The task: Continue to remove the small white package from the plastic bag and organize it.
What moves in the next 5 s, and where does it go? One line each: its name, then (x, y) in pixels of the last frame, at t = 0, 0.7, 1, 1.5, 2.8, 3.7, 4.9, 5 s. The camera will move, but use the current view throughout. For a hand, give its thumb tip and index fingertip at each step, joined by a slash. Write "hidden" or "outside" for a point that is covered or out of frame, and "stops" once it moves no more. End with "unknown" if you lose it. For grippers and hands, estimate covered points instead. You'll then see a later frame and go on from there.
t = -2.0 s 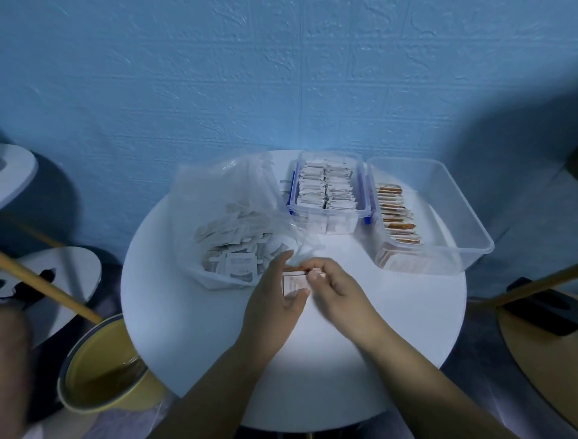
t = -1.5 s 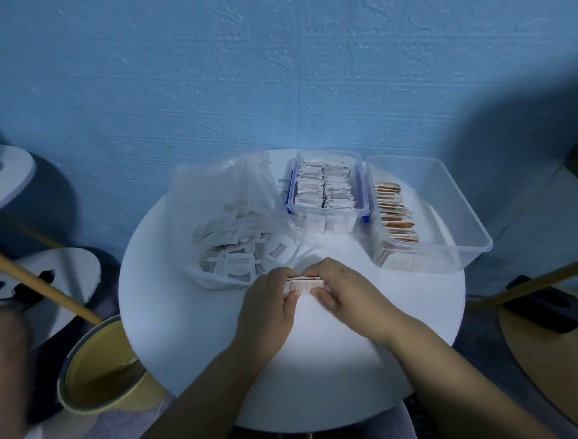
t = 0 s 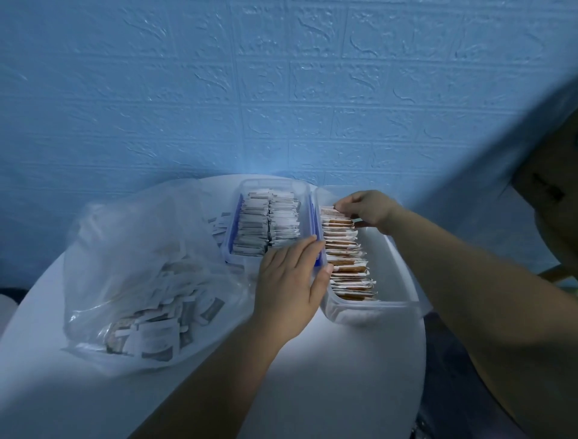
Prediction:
stack of small white packets: hidden hidden hidden (164, 332) (150, 343) (194, 364) (246, 354) (249, 355)
left hand: (326, 262)/(319, 248) (186, 302)/(196, 299) (149, 358)/(149, 330) (155, 339)/(146, 322) (131, 352)/(115, 342) (170, 353)/(169, 335) (239, 354)/(232, 311) (245, 355)/(241, 318)
right hand: (335, 207)/(335, 210) (266, 231)/(257, 236) (188, 324)/(179, 302) (188, 313)/(194, 303) (185, 344)/(210, 313) (200, 368)/(208, 358) (258, 332)/(245, 342) (264, 330)/(247, 336)

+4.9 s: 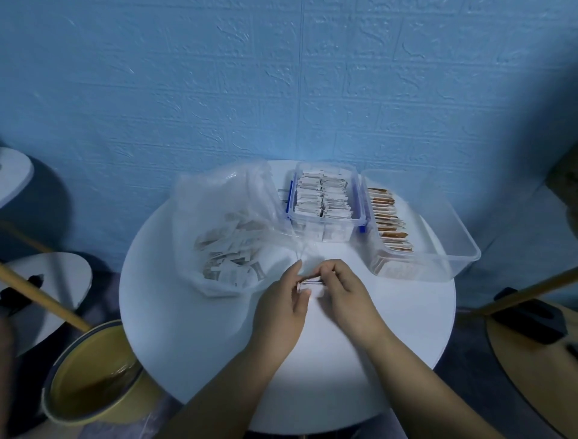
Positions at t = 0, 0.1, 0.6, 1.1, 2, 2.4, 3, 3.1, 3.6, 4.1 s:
stack of small white packets: (311, 285) (313, 287) (310, 285) (313, 280) (305, 170) (299, 177) (301, 178) (301, 178) (305, 178) (291, 174)
small white packet: hidden hidden hidden hidden (340, 160) (336, 183) (332, 193) (332, 194) hidden hidden
left hand: (305, 285)/(299, 255) (310, 286)/(305, 261) (306, 289)/(301, 261) (306, 282)/(305, 263) (306, 172)/(303, 163) (301, 182)/(300, 172) (304, 183)/(302, 173) (304, 182)/(301, 173) (307, 181)/(300, 175) (290, 176)/(289, 173)
right hand: (321, 269)/(312, 274) (325, 270)/(313, 271) (317, 288)/(301, 268) (312, 284)/(302, 269) (345, 163)/(348, 160) (341, 183)/(341, 177) (332, 192)/(333, 189) (333, 188)/(333, 188) (321, 169)/(321, 167) (323, 167)/(325, 163)

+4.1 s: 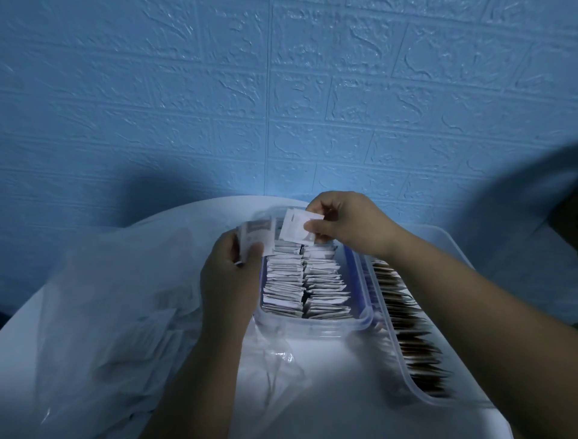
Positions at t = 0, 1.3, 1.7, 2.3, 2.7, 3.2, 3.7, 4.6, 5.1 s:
stack of small white packets: (257, 237) (265, 237) (269, 240) (266, 240) (266, 241) (271, 242) (250, 237) (276, 241) (320, 246)
small white packet: hidden hidden (296, 230) (313, 252) (317, 255) hidden hidden hidden hidden
small white packet: hidden hidden hidden hidden hidden (284, 233) (283, 247) hidden hidden
left hand: (255, 241)/(254, 236) (264, 241)/(262, 236) (272, 240)/(268, 236) (265, 239)/(264, 237) (266, 240)/(263, 238) (264, 236)/(267, 237) (239, 232)/(245, 231) (259, 237)/(264, 238) (262, 243)/(263, 234)
right hand: (305, 226)/(308, 222) (287, 214)/(290, 228) (303, 229)/(306, 222) (319, 251)/(320, 246) (324, 246)/(322, 250) (290, 232)/(289, 225) (288, 245)/(291, 242) (279, 238)/(277, 229) (326, 244)/(327, 243)

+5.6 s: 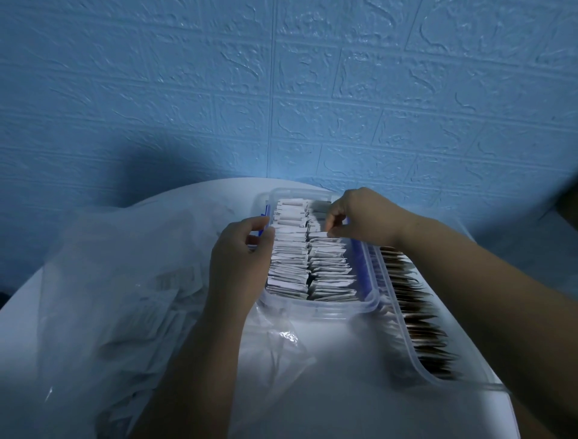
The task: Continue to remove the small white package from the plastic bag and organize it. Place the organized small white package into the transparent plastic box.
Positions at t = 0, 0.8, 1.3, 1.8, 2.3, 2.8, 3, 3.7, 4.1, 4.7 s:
bunch of small white packets: hidden hidden hidden (99, 419) (89, 432) (99, 434) (105, 436) outside (251, 377) (324, 238)
left hand: (265, 224)/(266, 215) (139, 425)/outside outside/(177, 405) (87, 402)/(81, 397) (70, 432)/(84, 397) (83, 428)/(94, 398) (91, 424)/(100, 399) (77, 434)/(82, 399) (205, 368)/(220, 360) (327, 254)/(321, 214)
right hand: (331, 231)/(328, 232) (208, 416)/(189, 395) (211, 418)/(199, 383) outside/(182, 379) outside/(161, 378) (214, 412)/(211, 399) outside/(206, 354) outside/(189, 404) (252, 399)/(263, 367) (331, 224)/(344, 221)

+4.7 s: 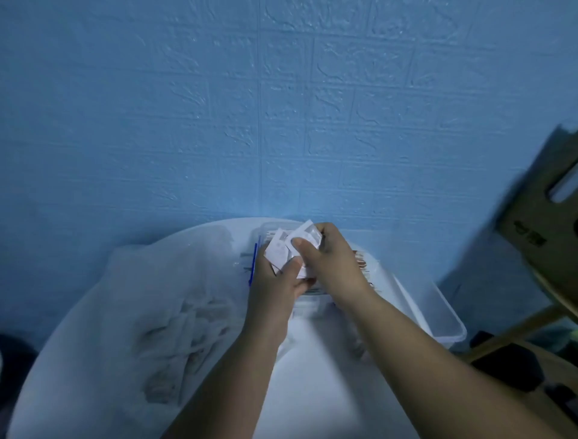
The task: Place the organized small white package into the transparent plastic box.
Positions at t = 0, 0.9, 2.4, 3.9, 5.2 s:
bunch of small white packets: (293, 247) (255, 250) (262, 243) (243, 244) (246, 245)
left hand: (295, 258)/(291, 233) (262, 252)/(255, 240) (261, 246)/(254, 240) (242, 246)/(235, 241) (242, 244)/(245, 242)
right hand: (296, 237)/(304, 235) (304, 248)/(301, 244) (275, 240)/(271, 232) (270, 263)/(274, 259) (301, 260)/(298, 256)

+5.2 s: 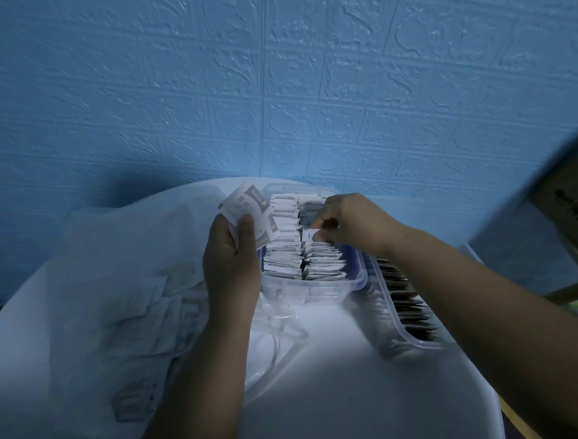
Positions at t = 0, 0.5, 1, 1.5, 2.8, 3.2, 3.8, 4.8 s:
bunch of small white packets: (248, 214) (250, 215) (266, 227) (235, 224) (246, 228) (261, 228) (263, 228) (248, 226)
small white packet: hidden hidden (277, 208) (285, 223) (282, 251) hidden hidden hidden
small white packet: hidden hidden hidden hidden hidden hidden (283, 221) (283, 241)
left hand: (243, 213)/(246, 210) (246, 212)/(249, 212) (272, 215)/(270, 220) (225, 211)/(224, 208) (241, 214)/(240, 211) (261, 213)/(256, 224) (260, 215)/(261, 218) (238, 214)/(235, 219)
right hand: (317, 234)/(312, 229) (323, 233)/(315, 236) (269, 216)/(265, 195) (290, 219)/(296, 212) (282, 247)/(284, 245) (270, 238)/(270, 221) (287, 223)/(291, 209) (286, 238)/(291, 235)

